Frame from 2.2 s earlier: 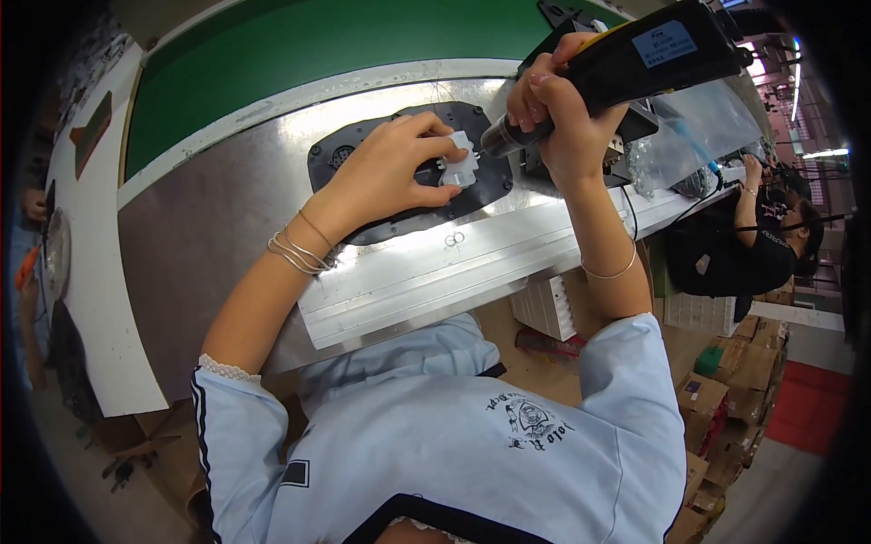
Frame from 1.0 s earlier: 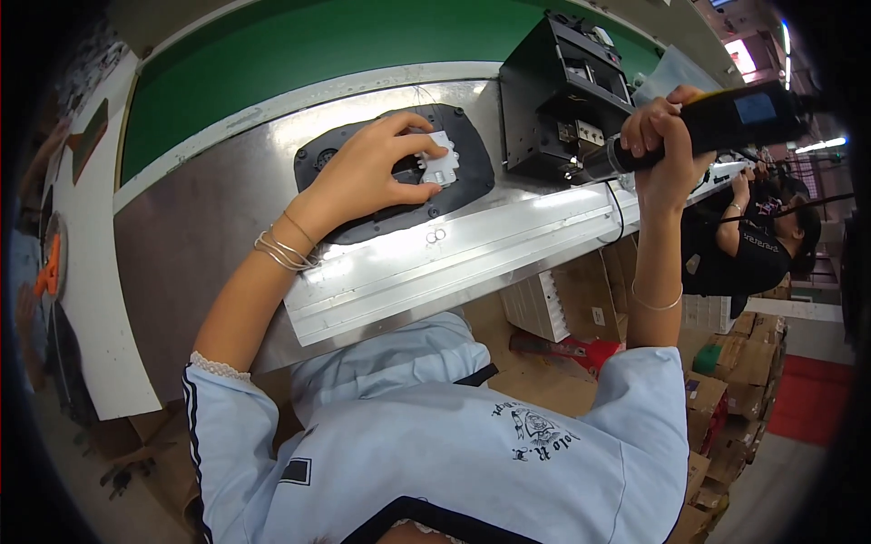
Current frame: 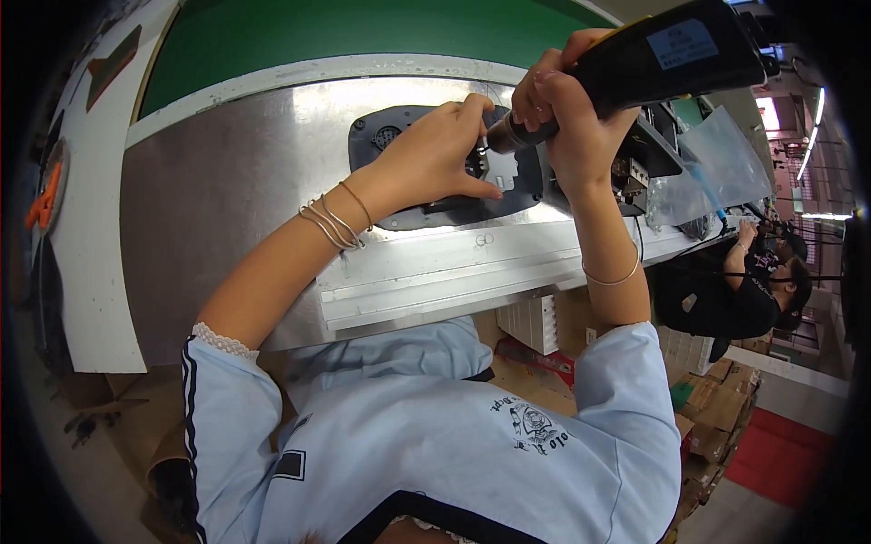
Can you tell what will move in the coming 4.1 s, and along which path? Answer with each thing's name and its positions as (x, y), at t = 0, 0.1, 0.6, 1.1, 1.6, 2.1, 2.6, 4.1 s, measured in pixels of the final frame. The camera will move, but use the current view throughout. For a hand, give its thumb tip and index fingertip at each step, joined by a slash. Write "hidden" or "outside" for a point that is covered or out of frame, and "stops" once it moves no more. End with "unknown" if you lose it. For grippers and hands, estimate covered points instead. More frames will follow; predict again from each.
black and yellow electric screwdriver: (629, 73) (619, 63) (746, 193) (739, 192) (665, 117) (619, 78) (710, 239) (705, 316)
black plastic plate with white component: (445, 166) (445, 165) (453, 168) (460, 170) (448, 169) (441, 161) (432, 62) (561, 27)
left hand: (496, 195)/(488, 112) (497, 194)/(488, 112) (493, 194)/(487, 111) (489, 192)/(483, 113) (496, 195)/(488, 118) (494, 189)/(485, 116) (488, 80)/(485, 35) (87, 159)/(91, 156)
right hand: (541, 72)/(566, 53) (530, 70)/(553, 52) (705, 153)/(724, 134) (709, 168)/(721, 166) (586, 100)/(613, 78) (534, 80)/(557, 63) (666, 206)/(690, 185) (683, 289)/(703, 263)

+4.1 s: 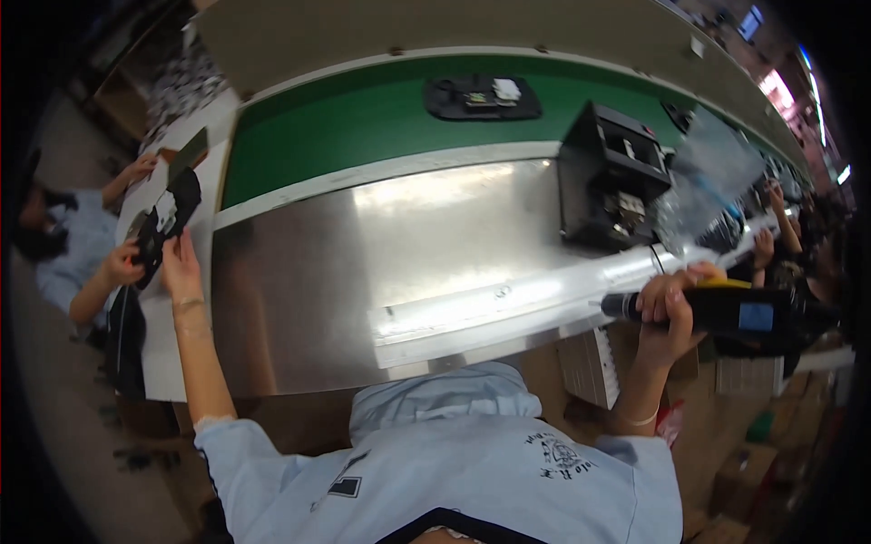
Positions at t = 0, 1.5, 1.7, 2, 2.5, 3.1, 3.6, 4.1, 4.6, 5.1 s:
black and yellow electric screwdriver: (710, 309) (617, 128) (603, 124) (591, 124) (623, 131) (716, 172) (627, 147) (576, 136) (718, 169) (668, 176)
black plastic plate with white component: (159, 228) (460, 235) (459, 236) (459, 237) stops
left hand: (173, 235)/(176, 234) (491, 255)/(494, 229) (495, 252)/(494, 229) (496, 253)/(494, 230) (497, 251)/(496, 228) (493, 259)/(499, 235) (492, 259)/(503, 236) (496, 259)/(503, 235) (492, 258)/(498, 235) (497, 257)/(490, 195)
right hand: (678, 289)/(695, 258) (561, 137)/(571, 118) (548, 134)/(558, 115) (536, 139)/(547, 120) (568, 141)/(574, 115) (677, 167)/(686, 158) (568, 159)/(583, 141) (531, 158)/(540, 137) (685, 160)/(696, 153) (618, 175)/(624, 141)

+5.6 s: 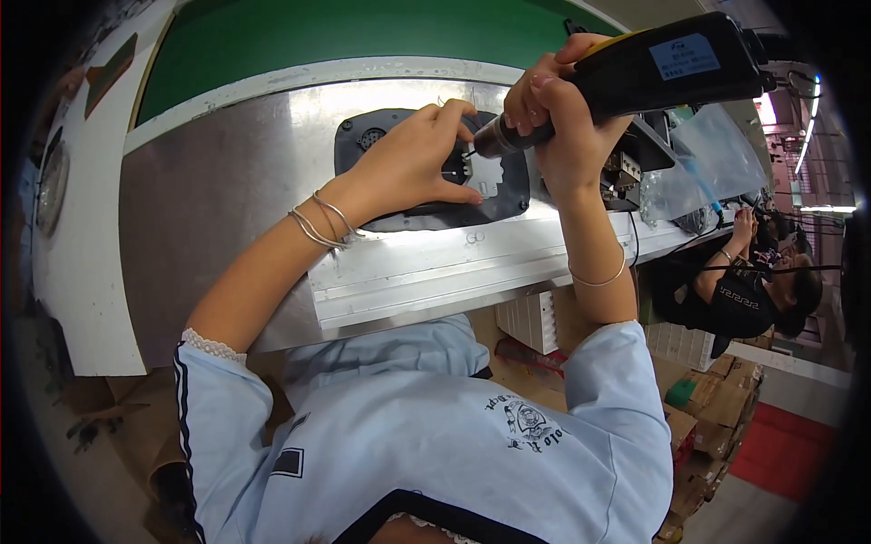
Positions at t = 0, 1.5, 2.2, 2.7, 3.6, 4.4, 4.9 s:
black and yellow electric screwdriver: (623, 79) (723, 195) (619, 96) (629, 111) (666, 244) (663, 234) (664, 236)
black plastic plate with white component: (431, 169) (482, 196) (416, 171) (398, 182) outside stops
left hand: (475, 196)/(472, 117) (471, 194)/(467, 114) (478, 197)/(471, 120) (480, 192)/(473, 124) (299, 134)/(283, 88) (166, 139)/(158, 128) (141, 141)/(134, 135)
right hand: (539, 77)/(563, 55) (688, 167)/(700, 142) (538, 88)/(568, 74) (569, 99)/(591, 70) (618, 222)/(642, 195) (614, 211)/(637, 182) (616, 210)/(637, 184)

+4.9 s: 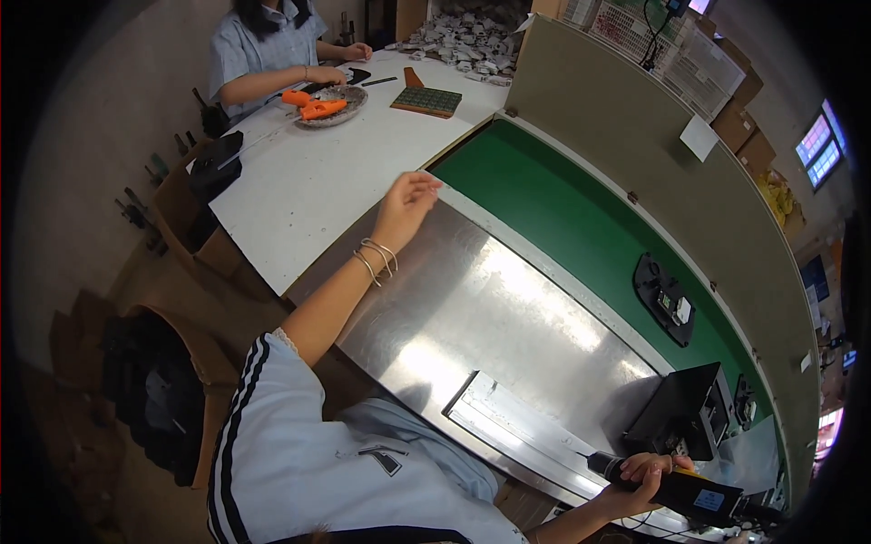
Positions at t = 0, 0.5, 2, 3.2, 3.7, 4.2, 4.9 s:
black and yellow electric screwdriver: (678, 490) (668, 495) (744, 475) (711, 392) (713, 385) (748, 465) (719, 406)
black plastic plate with white component: (338, 78) (338, 78) (647, 415) (676, 386) (682, 408) (669, 420) (678, 407)
left hand: (432, 189)/(430, 178) (355, 85)/(361, 93) (594, 374)/(607, 358) (569, 409)/(586, 394) stops
right hand: (659, 462)/(680, 454) (654, 468)/(674, 464) (728, 453)/(739, 444) (677, 372)/(692, 368) (681, 371)/(687, 371) (735, 446)/(745, 446) (686, 387)/(702, 380)

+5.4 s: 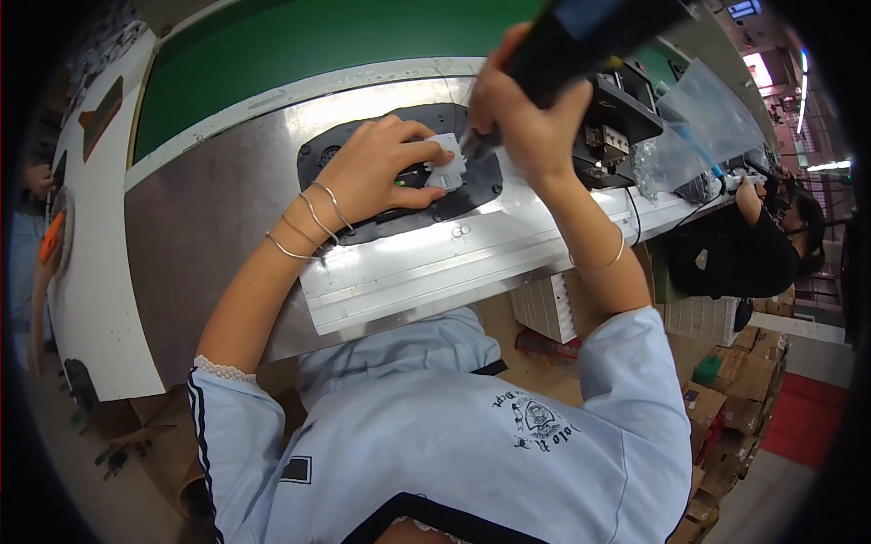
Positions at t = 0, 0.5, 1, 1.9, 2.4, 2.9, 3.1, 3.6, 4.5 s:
black and yellow electric screwdriver: (558, 49) (741, 142) (709, 142) (539, 31) (522, 23) (501, 15) (470, 21) (744, 136) (577, 52)
black plastic plate with white component: (400, 173) (418, 174) (406, 175) (377, 176) (375, 174) (374, 175) (380, 175) (408, 175) (387, 176)
left hand: (436, 192)/(439, 161) (431, 187)/(437, 154) (435, 188)/(427, 134) (448, 188)/(425, 117) (450, 188)/(424, 122) (449, 188)/(423, 123) (452, 188)/(425, 123) (438, 190)/(412, 120) (447, 186)/(423, 119)
right hand: (482, 70)/(494, 46) (701, 116)/(715, 106) (663, 121)/(671, 99) (453, 54)/(471, 30) (442, 54)/(459, 34) (417, 45)/(445, 15) (450, 60)/(467, 24) (703, 111)/(714, 103) (490, 67)/(511, 36)

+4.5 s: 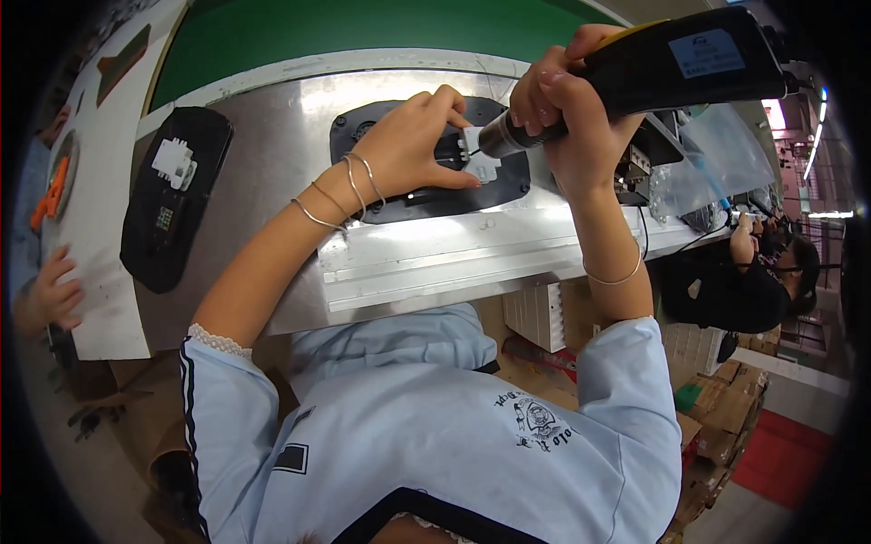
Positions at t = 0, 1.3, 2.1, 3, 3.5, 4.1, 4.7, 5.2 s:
black and yellow electric screwdriver: (637, 78) (764, 202) (743, 190) (646, 64) (615, 45) (745, 181) (747, 176) (742, 169)
black plastic plate with white component: (430, 159) (494, 36) (627, 43) stops
black plastic plate with white component: (174, 199) (174, 199) (274, 130) (455, 131) (460, 133) (477, 138) (476, 136) (469, 134)
left hand: (473, 181)/(460, 111) (517, 54)/outside (254, 174)/(233, 136) (477, 161)/(477, 127) stops
right hand: (555, 73)/(578, 49) (735, 166)/(749, 136) (710, 163)/(719, 159) (583, 53)/(599, 45) (567, 43)/(583, 24) (714, 153)/(724, 151) (713, 150)/(724, 148) (708, 142)/(720, 128)

